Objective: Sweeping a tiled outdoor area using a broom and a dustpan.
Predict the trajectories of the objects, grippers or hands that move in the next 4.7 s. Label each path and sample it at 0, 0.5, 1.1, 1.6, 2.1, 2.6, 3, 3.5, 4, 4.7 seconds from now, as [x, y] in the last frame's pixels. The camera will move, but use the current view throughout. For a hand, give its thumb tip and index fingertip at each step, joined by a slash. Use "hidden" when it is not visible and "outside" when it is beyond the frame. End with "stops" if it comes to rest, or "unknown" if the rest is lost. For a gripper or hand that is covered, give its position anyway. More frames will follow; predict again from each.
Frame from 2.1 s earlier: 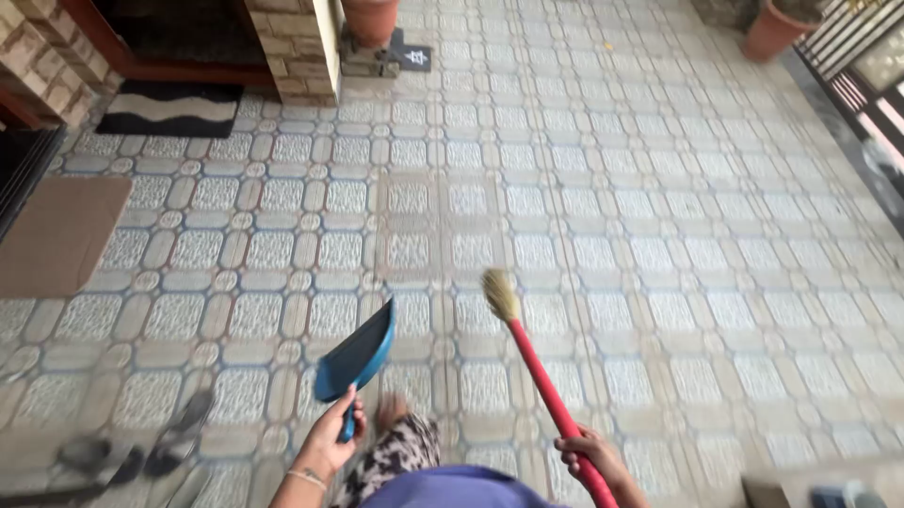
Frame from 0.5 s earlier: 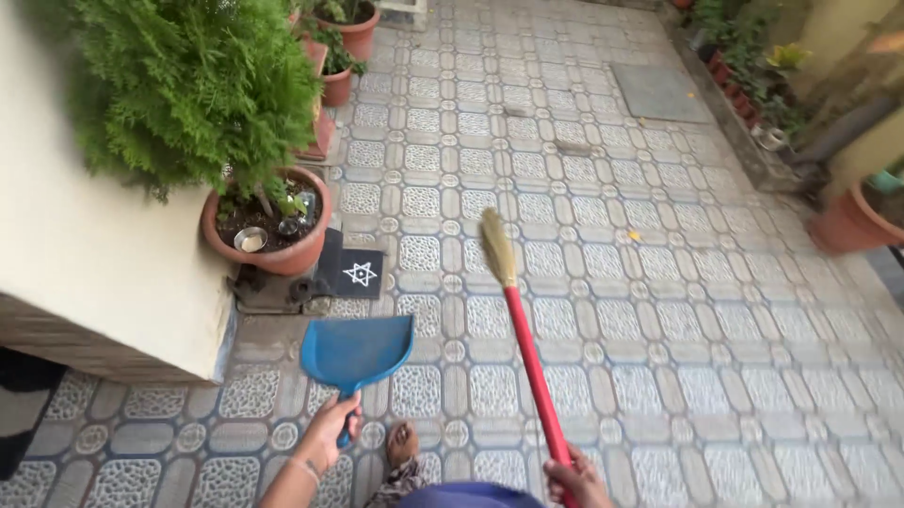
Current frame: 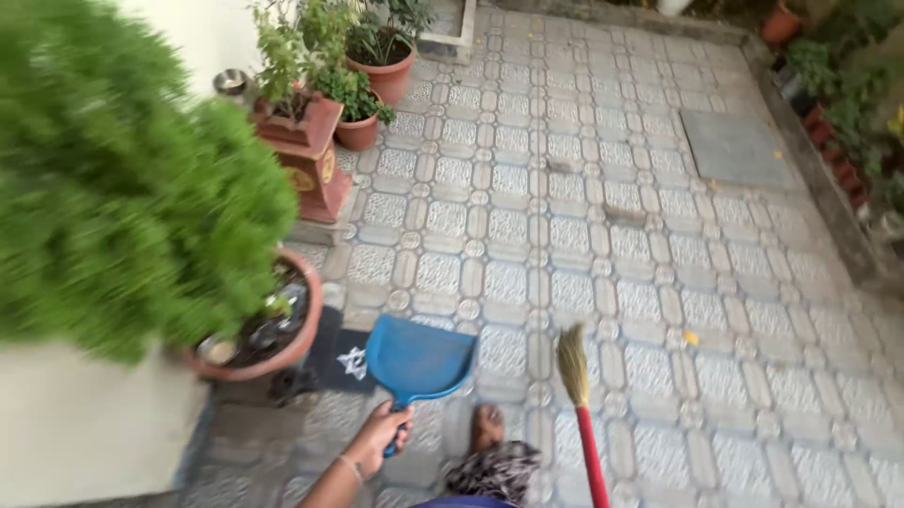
blue plastic dustpan: [418, 364] [426, 238] [395, 142] [386, 134] [399, 93] [393, 103] [390, 97] [399, 99] [397, 87] [382, 109]
grass broom with red handle: [585, 423] [536, 251] [441, 163] [411, 139] [449, 103] [461, 91] [412, 44] [470, 97] [422, 129] [435, 62]
left hand: [412, 411]/[410, 414] [430, 270]/[430, 274] [401, 158]/[402, 167] [402, 146]/[403, 154] [413, 105]/[414, 112] [404, 115]/[404, 122] [399, 109]/[400, 118] [404, 111]/[402, 120] [398, 99]/[398, 107] [384, 120]/[384, 125]
right hand: [492, 448]/[504, 421] [600, 332]/[592, 312] [504, 198]/[506, 196] [453, 149]/[463, 154] [483, 126]/[492, 133] [484, 114]/[479, 116] [442, 56]/[449, 59] [494, 114]/[502, 121] [473, 140]/[484, 145] [477, 61]/[483, 64]

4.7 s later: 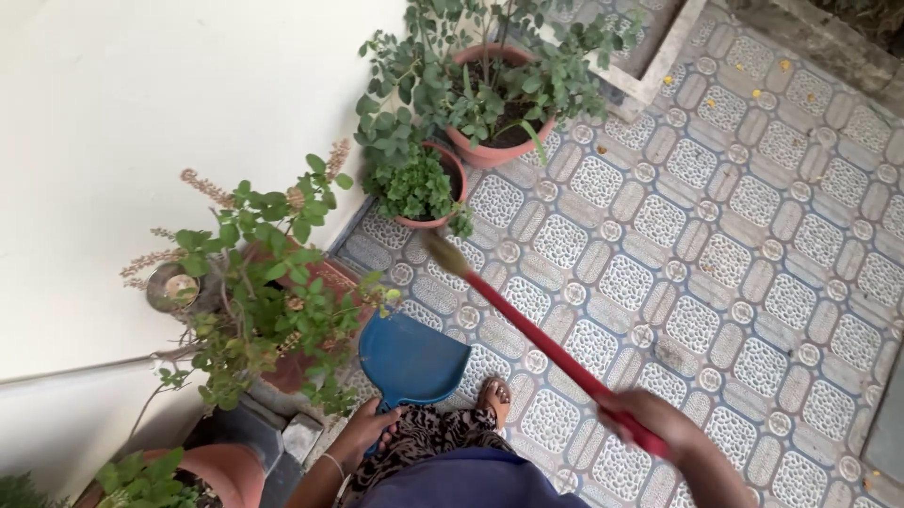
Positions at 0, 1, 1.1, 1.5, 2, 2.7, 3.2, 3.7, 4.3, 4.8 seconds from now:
blue plastic dustpan: [411, 364] [404, 369] [404, 370] [423, 364] [451, 333] [502, 293] [562, 242] [604, 165] [647, 109] [594, 111]
grass broom with red handle: [530, 332] [447, 316] [470, 330] [441, 318] [596, 348] [542, 200] [723, 306] [616, 194] [719, 193] [609, 65]
left hand: [400, 407]/[397, 412] [389, 416]/[387, 420] [389, 418]/[389, 422] [406, 410]/[401, 411] [430, 376]/[423, 371] [494, 335]/[488, 340] [549, 277]/[542, 280] [586, 194]/[577, 197] [621, 128]/[599, 132] [581, 137]/[570, 149]
right hand: [595, 396]/[601, 418] [477, 353]/[476, 369] [501, 373]/[499, 390] [508, 368]/[519, 391] [587, 431]/[598, 428] [578, 242]/[577, 236] [705, 372]/[705, 381] [657, 264]/[662, 267] [757, 276]/[762, 283] [647, 104]/[649, 108]

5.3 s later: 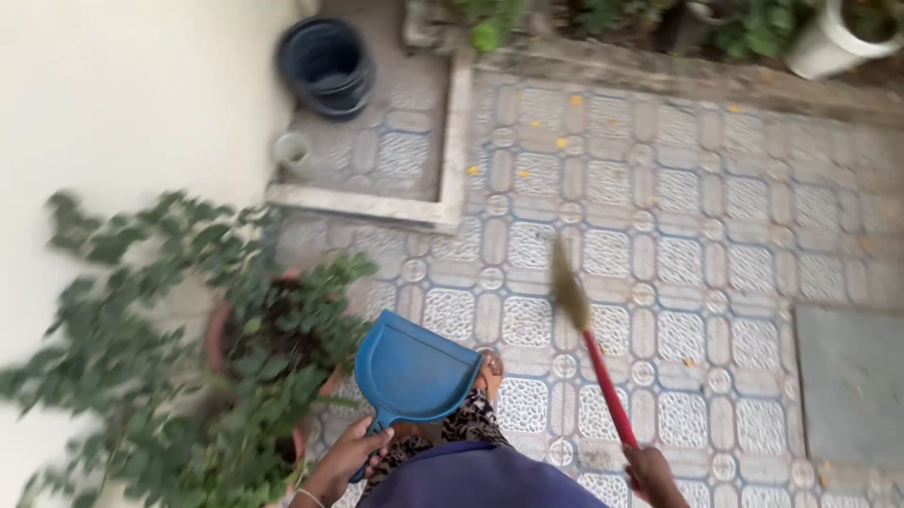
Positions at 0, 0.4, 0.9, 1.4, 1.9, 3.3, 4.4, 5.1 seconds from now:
blue plastic dustpan: [412, 374] [450, 324] [479, 285] [490, 220] [485, 176] [519, 141] [536, 103] [536, 73]
grass broom with red handle: [597, 364] [557, 301] [629, 352] [561, 241] [632, 266] [569, 191] [573, 131] [640, 136]
left hand: [389, 428]/[377, 424] [425, 369]/[416, 370] [455, 324]/[450, 325] [464, 253]/[456, 256] [461, 204]/[453, 208] [498, 168]/[491, 171] [519, 131]/[514, 134] [519, 96]/[512, 100]
right hand: [615, 440]/[621, 460] [570, 395]/[577, 400] [629, 436]/[629, 454] [579, 346]/[589, 359] [614, 326]/[610, 351] [611, 275]/[620, 292] [612, 199]/[621, 208] [647, 207]/[652, 229]

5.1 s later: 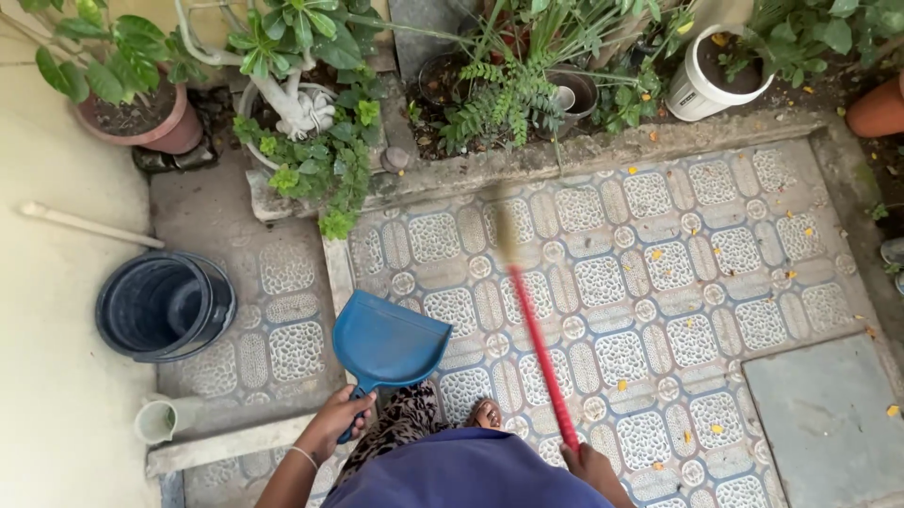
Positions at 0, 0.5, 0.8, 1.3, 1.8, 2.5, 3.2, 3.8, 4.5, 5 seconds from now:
blue plastic dustpan: [387, 346] [358, 311] [348, 274] [348, 271] [390, 287] [480, 316] [452, 264] [481, 224] [514, 201] [596, 181]
grass broom with red handle: [533, 329] [496, 303] [510, 316] [533, 363] [552, 382] outside [515, 278] [652, 330] [635, 296] [706, 260]
left hand: [373, 395]/[368, 399] [346, 359]/[339, 364] [338, 318]/[334, 322] [334, 317]/[331, 321] [375, 328]/[368, 332] [453, 352]/[445, 354] [429, 299]/[422, 300] [454, 253]/[447, 254] [488, 230]/[480, 231] [568, 204]/[560, 205]
right hand: [559, 441]/[572, 455] [528, 374]/[542, 392] [530, 423]/[541, 446] [577, 473]/[586, 493] [571, 502]/outside outside [538, 369]/[551, 375] [604, 347]/[594, 357] [624, 371]/[619, 386] [665, 314]/[653, 335]

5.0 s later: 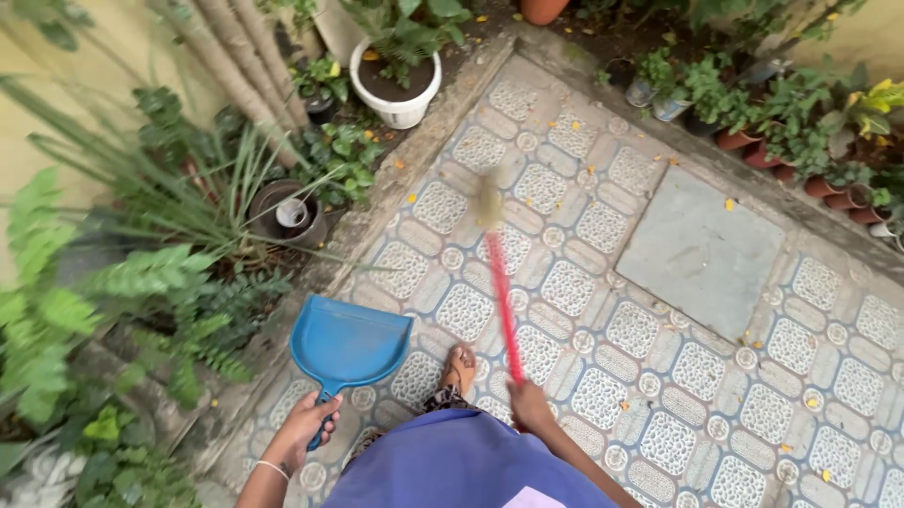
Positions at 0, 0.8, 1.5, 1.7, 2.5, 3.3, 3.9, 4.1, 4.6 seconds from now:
blue plastic dustpan: [349, 346] [388, 277] [389, 200] [407, 194] [515, 221] [497, 196] [536, 154] [533, 159] [503, 173]
grass broom with red handle: [503, 294] [601, 286] [571, 267] [607, 276] [665, 303] [542, 203] [644, 201] [576, 226] [594, 152]
left hand: [340, 399]/[335, 402] [372, 318]/[368, 321] [366, 237]/[359, 240] [382, 226]/[374, 228] [495, 254]/[488, 256] [484, 231]/[478, 235] [522, 185]/[514, 189] [520, 190]/[516, 192] [505, 208]/[498, 213]
right hand: [507, 378]/[515, 397] [564, 361]/[569, 380] [565, 339]/[570, 355] [558, 330]/[560, 347] [651, 374]/[653, 394] [591, 267]/[593, 269] [663, 296]/[667, 312] [661, 279]/[670, 282] [625, 204]/[634, 219]

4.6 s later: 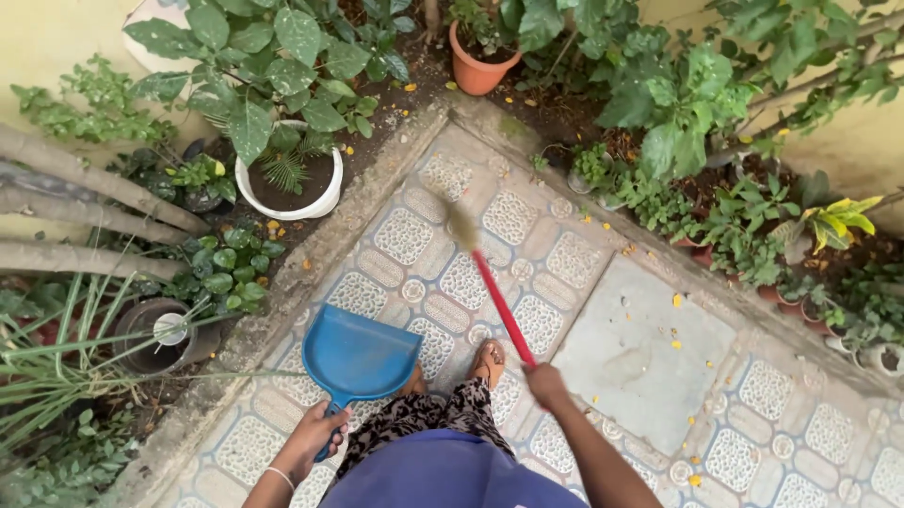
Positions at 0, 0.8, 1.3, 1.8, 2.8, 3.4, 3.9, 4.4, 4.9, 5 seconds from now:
blue plastic dustpan: [357, 358] [355, 358] [390, 329] [389, 334] [374, 336] [426, 318] [471, 315] [424, 255] [407, 205] [415, 206]
grass broom with red handle: [494, 292] [558, 286] [513, 295] [707, 375] [668, 436] [481, 383] [714, 413] [524, 258] [555, 274] [562, 291]
left hand: [351, 412]/[343, 415] [347, 414]/[342, 417] [372, 382]/[367, 383] [369, 385]/[360, 387] [350, 384]/[347, 383] [400, 364]/[394, 363] [447, 357]/[440, 359] [405, 297]/[396, 293] [380, 241]/[372, 243] [387, 237]/[379, 237]
right hand: [521, 363]/[533, 377] [529, 312]/[525, 316] [546, 384]/[551, 401] [647, 406]/[641, 430] [596, 476]/[595, 491] [535, 460]/[546, 464] [650, 455]/[646, 473] [560, 365]/[561, 376] [530, 330]/[526, 344] [524, 359]/[523, 373]

